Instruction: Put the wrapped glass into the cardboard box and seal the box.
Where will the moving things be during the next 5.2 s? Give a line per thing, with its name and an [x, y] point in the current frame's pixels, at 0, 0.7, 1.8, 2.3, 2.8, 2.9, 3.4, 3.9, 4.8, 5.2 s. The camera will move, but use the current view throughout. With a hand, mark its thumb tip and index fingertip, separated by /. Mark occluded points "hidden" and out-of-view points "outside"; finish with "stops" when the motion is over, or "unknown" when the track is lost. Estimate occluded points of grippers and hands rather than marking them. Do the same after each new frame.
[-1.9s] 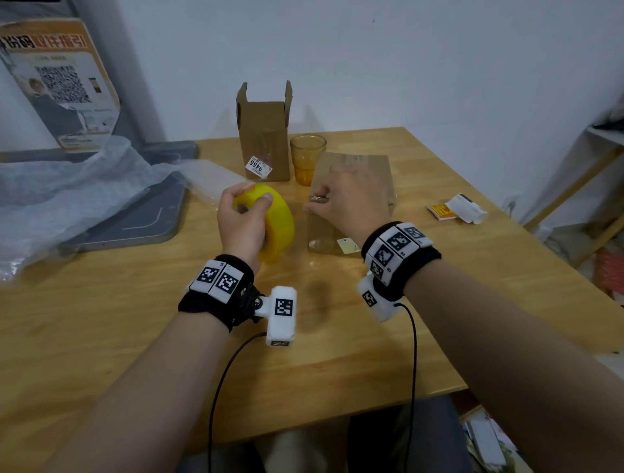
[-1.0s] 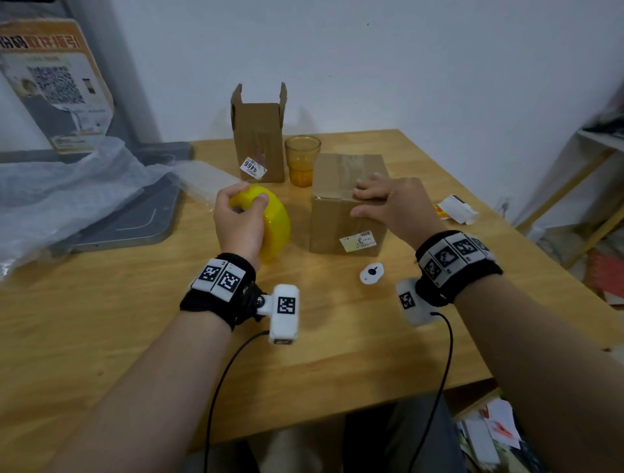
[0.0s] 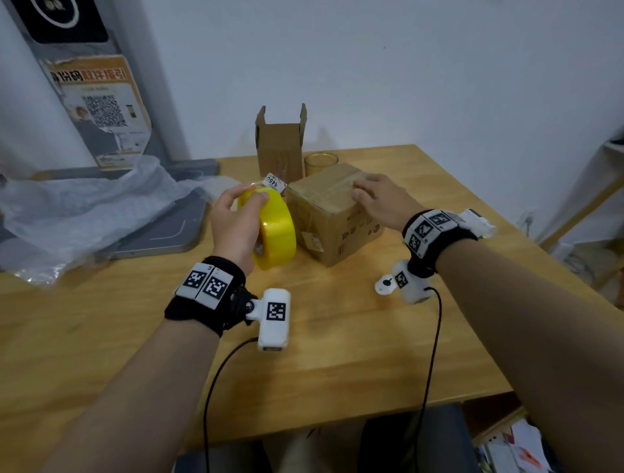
yellow tape roll: [270, 227] [266, 252] [301, 229] [316, 230] [360, 261] [380, 270] [382, 241] [380, 243] [378, 241] [357, 246]
closed cardboard box: [333, 212] [305, 227] [314, 224] [314, 224] [314, 224] [314, 224] [314, 224] [314, 224] [316, 208] [313, 206]
left hand: [269, 190]/[257, 180] [263, 204]/[266, 204] [286, 192]/[292, 184] [295, 179]/[301, 178] [264, 155]/[262, 159] [252, 157]/[249, 161] [255, 195]/[257, 197] [265, 200]/[265, 202] [271, 188]/[269, 212] [304, 213]/[304, 235]
right hand: [352, 188]/[353, 185] [306, 201]/[321, 187] [283, 217]/[288, 232] [299, 207]/[302, 228] [332, 219]/[356, 242] [347, 227]/[376, 246] [347, 218]/[383, 218] [346, 219]/[381, 221] [341, 211]/[377, 218] [323, 211]/[345, 221]

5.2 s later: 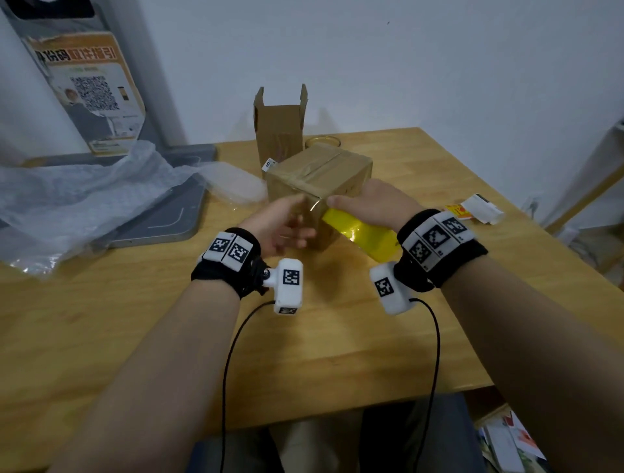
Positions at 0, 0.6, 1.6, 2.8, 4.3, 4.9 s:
yellow tape roll: [362, 233] [323, 240] [342, 242] [328, 240] [338, 238] [342, 237]
closed cardboard box: [318, 191] [304, 185] stops
small white oval cutter: [390, 276] [390, 276] [390, 276] [352, 165] hidden [342, 185]
left hand: [307, 199]/[308, 222] [310, 204]/[312, 220] [326, 207]/[333, 228] [308, 211]/[327, 222] [318, 213]/[324, 216] [322, 210]/[324, 210]
right hand: [328, 197]/[350, 207] [304, 191]/[300, 188] [315, 176]/[313, 186] [345, 177]/[345, 182] [299, 189]/[298, 187] [346, 189]/[362, 180]

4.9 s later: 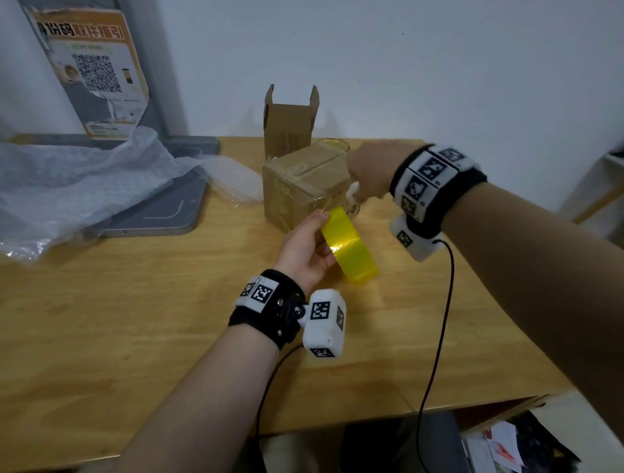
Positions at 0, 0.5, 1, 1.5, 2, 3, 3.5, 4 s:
yellow tape roll: [348, 245] [354, 246] [355, 247] [355, 248] [359, 253] [369, 268] [385, 266] [419, 233]
small white oval cutter: [353, 192] [379, 250] stops
left hand: [331, 216]/[331, 216] [336, 217]/[337, 218] [335, 214]/[344, 221] [328, 219]/[329, 214] [330, 218]/[322, 211] [335, 232]/[316, 230] [350, 230]/[339, 221] [390, 194]/[381, 211]
right hand: [355, 196]/[374, 189] [370, 218]/[390, 233] [339, 227]/[360, 196] [337, 227]/[355, 200] [340, 229]/[358, 201] [344, 244]/[367, 222] [369, 246]/[392, 227] [410, 212]/[434, 196]

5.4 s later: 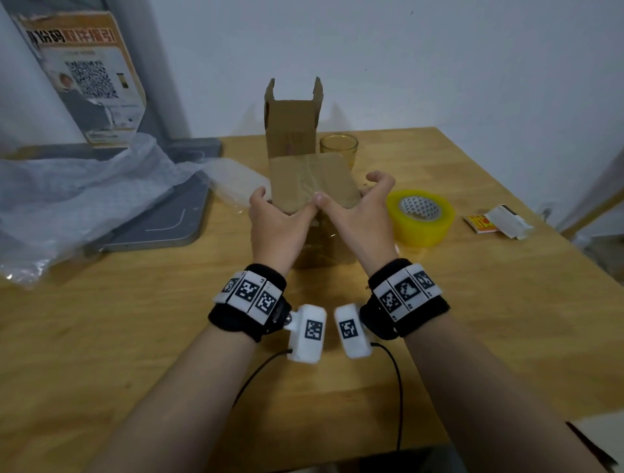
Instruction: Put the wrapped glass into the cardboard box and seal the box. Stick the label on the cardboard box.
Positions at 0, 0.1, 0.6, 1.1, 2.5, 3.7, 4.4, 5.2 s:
closed cardboard box: [315, 206] [315, 205] [316, 208] [318, 207] [317, 206] [322, 204] [336, 199] [336, 199]
left hand: [320, 197]/[262, 183] [319, 198]/[265, 185] [287, 196]/[266, 191] [265, 200]/[266, 184] [290, 219]/[290, 187] [285, 206]/[284, 183] [324, 189]/[298, 169] [441, 207]/[464, 202]
right hand: [319, 193]/[367, 176] [322, 195]/[367, 178] [354, 194]/[380, 193] [372, 196]/[369, 196] [346, 223]/[360, 162] [364, 210]/[376, 189] [410, 204]/[401, 194] [507, 235]/[498, 230]

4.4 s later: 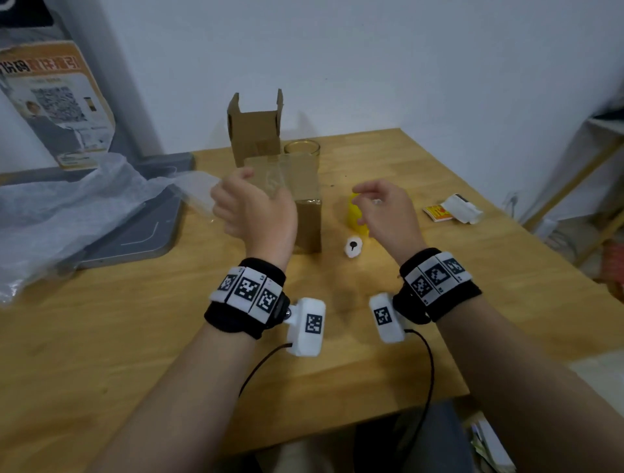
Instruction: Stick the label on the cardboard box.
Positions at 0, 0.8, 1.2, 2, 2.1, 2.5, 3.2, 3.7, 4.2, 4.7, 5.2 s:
white printed label: [462, 209] [458, 202] [408, 145] [280, 142] [284, 151] [295, 154] [296, 146] [296, 150] [299, 148] stops
left hand: [277, 190]/[253, 174] [390, 199]/[408, 192] [372, 167]/[367, 159] [279, 142]/[273, 146] [286, 148]/[276, 153] [308, 166]/[294, 160] [295, 144]/[300, 138] [288, 147]/[296, 146] [290, 148]/[299, 146] [296, 148]/[300, 147] [277, 146]/[285, 146]
right hand: [361, 199]/[352, 190] [459, 221]/[452, 217] [418, 165]/[406, 162] [307, 151]/[303, 155] [303, 145]/[306, 150] [297, 156]/[303, 152] [304, 146]/[304, 128] [299, 147]/[304, 147] [302, 146]/[306, 149] [299, 148]/[303, 150] [305, 144]/[306, 147]

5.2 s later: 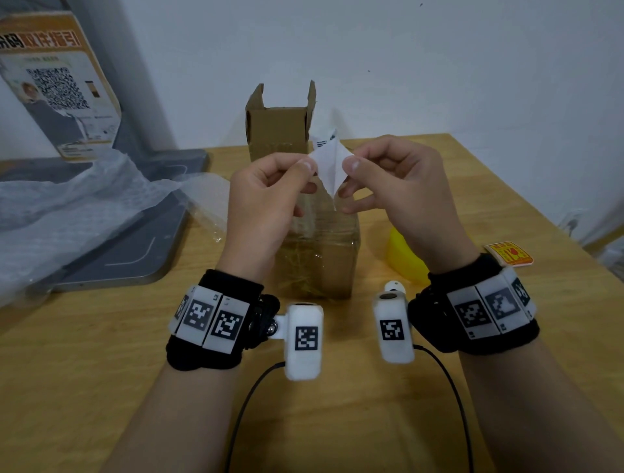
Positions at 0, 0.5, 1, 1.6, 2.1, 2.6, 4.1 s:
white printed label: [338, 168] [349, 159] [359, 158] [365, 160] [372, 146] [359, 152] [303, 180]
white label backing paper: [323, 166] [313, 161] [307, 163] [294, 164] [289, 146] [205, 202] [189, 294]
left hand: [308, 164]/[318, 166] [287, 161]/[299, 165] [276, 163]/[286, 163] [251, 162]/[258, 162] [243, 164]/[243, 166] [167, 195]/[175, 193] [300, 164]/[322, 149]
right hand: [348, 165]/[349, 170] [371, 157]/[365, 161] [387, 153]/[375, 156] [402, 149]/[381, 154] [417, 147]/[407, 149] [401, 151]/[401, 154] [342, 138]/[354, 107]

